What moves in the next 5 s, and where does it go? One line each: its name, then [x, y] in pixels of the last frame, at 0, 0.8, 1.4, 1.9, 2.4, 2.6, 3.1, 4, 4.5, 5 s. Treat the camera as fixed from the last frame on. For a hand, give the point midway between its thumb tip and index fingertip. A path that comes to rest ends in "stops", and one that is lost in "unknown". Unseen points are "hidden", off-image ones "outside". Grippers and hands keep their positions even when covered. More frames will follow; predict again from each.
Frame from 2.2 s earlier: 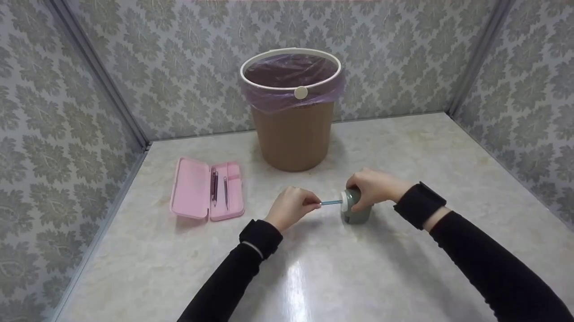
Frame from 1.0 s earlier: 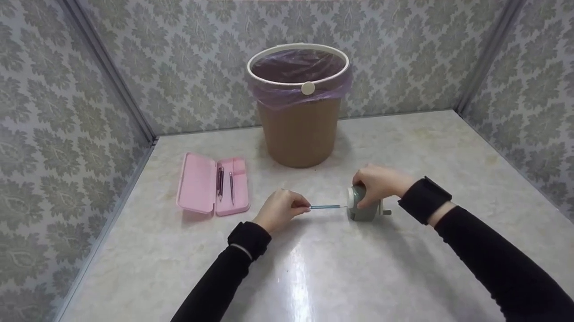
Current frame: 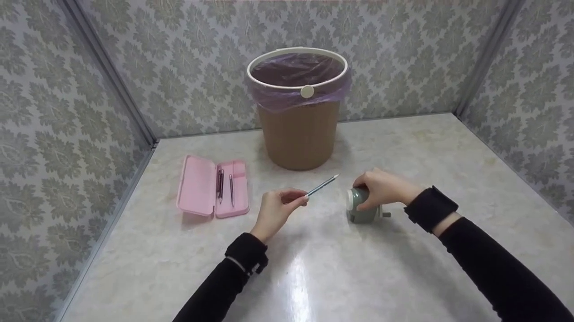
blue-green pencil: [320, 187] [318, 164] [319, 163] [322, 164] [326, 166] [326, 168] [324, 177] [318, 197] [319, 195] [312, 180]
left hand: [304, 195] [310, 183] [312, 181] [315, 182] [318, 184] [319, 185] [312, 188] [308, 198] [304, 197] [295, 185]
right hand: [353, 200] [350, 197] [341, 188] [320, 175] [318, 175] [317, 176] [319, 183] [324, 198] [320, 192] [322, 175]

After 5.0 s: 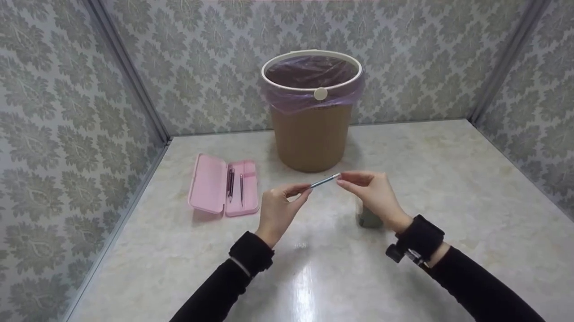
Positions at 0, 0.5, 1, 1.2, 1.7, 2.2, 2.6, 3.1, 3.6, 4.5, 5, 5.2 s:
blue-green pencil: [322, 182] [326, 182] [322, 181] [312, 184] [285, 192] [259, 194] [244, 188] [239, 191] [238, 195] stops
left hand: [305, 187] [310, 187] [309, 191] [296, 188] [230, 169] [189, 175] [190, 179] stops
right hand: [333, 177] [324, 180] [318, 178] [310, 178] [280, 185] [253, 185] [240, 182] [235, 183] [235, 182] [235, 181] [235, 184] [237, 186]

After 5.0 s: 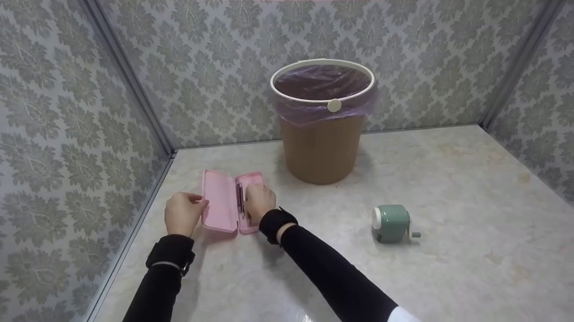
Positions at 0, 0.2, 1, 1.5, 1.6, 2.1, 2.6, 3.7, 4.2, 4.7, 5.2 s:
green crank pencil sharpener: [391, 223] [391, 223] [391, 223] [391, 223] [391, 223] [392, 226] [394, 225] [358, 232] [353, 230] [353, 230] [347, 226]
left hand: [200, 198] [200, 198] [229, 191] [292, 214] [299, 220] [313, 233] [316, 235] [342, 229] [343, 224] [346, 226] [339, 225]
right hand: [245, 199] [247, 201] [282, 202] [332, 203] [342, 206] [374, 218] [377, 217] [348, 220] [340, 218] [341, 218] [357, 228]

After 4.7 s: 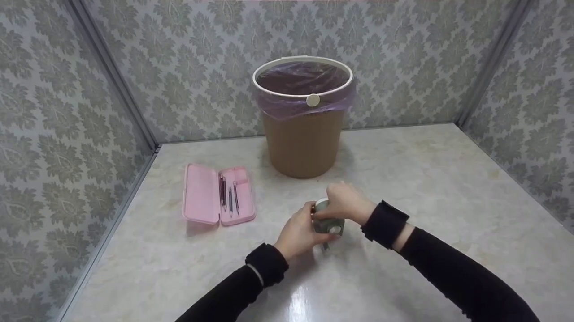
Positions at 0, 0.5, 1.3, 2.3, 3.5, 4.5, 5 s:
green crank pencil sharpener: [327, 219] [323, 216] [316, 215] [316, 216] stops
left hand: [324, 217] [317, 217] [308, 214] [307, 216] [307, 222] stops
right hand: [318, 209] [334, 219] [329, 217] [318, 224] [316, 223] [312, 228] [312, 229]

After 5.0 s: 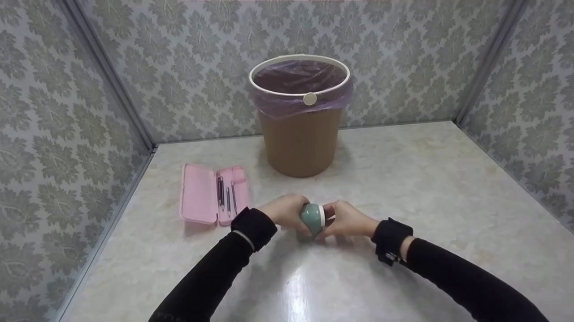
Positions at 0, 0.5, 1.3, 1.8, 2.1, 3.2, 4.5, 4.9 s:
clear plastic shavings drawer: hidden hidden hidden [323, 233] [328, 229] [351, 205] [348, 69] [335, 69]
right hand: [310, 228] [310, 229] [313, 230] [314, 230] [321, 227] [353, 204] [348, 72] [340, 64]

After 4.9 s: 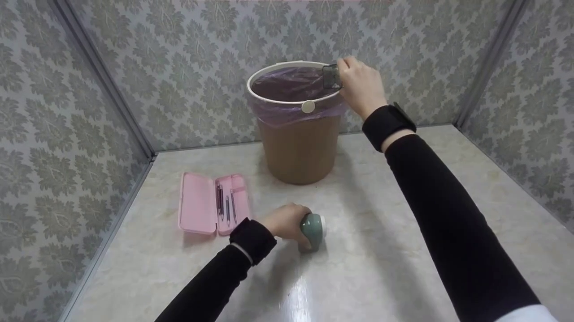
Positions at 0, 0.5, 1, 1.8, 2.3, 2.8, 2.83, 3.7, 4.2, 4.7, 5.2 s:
clear plastic shavings drawer: [333, 76] hidden hidden hidden hidden [326, 80] [327, 80] [342, 87] [346, 122] [344, 181] [340, 224]
right hand: [338, 71] [320, 70] [314, 75] [308, 85] [311, 78] [333, 71] [334, 72] [343, 90] [348, 125] [347, 180] [342, 222]

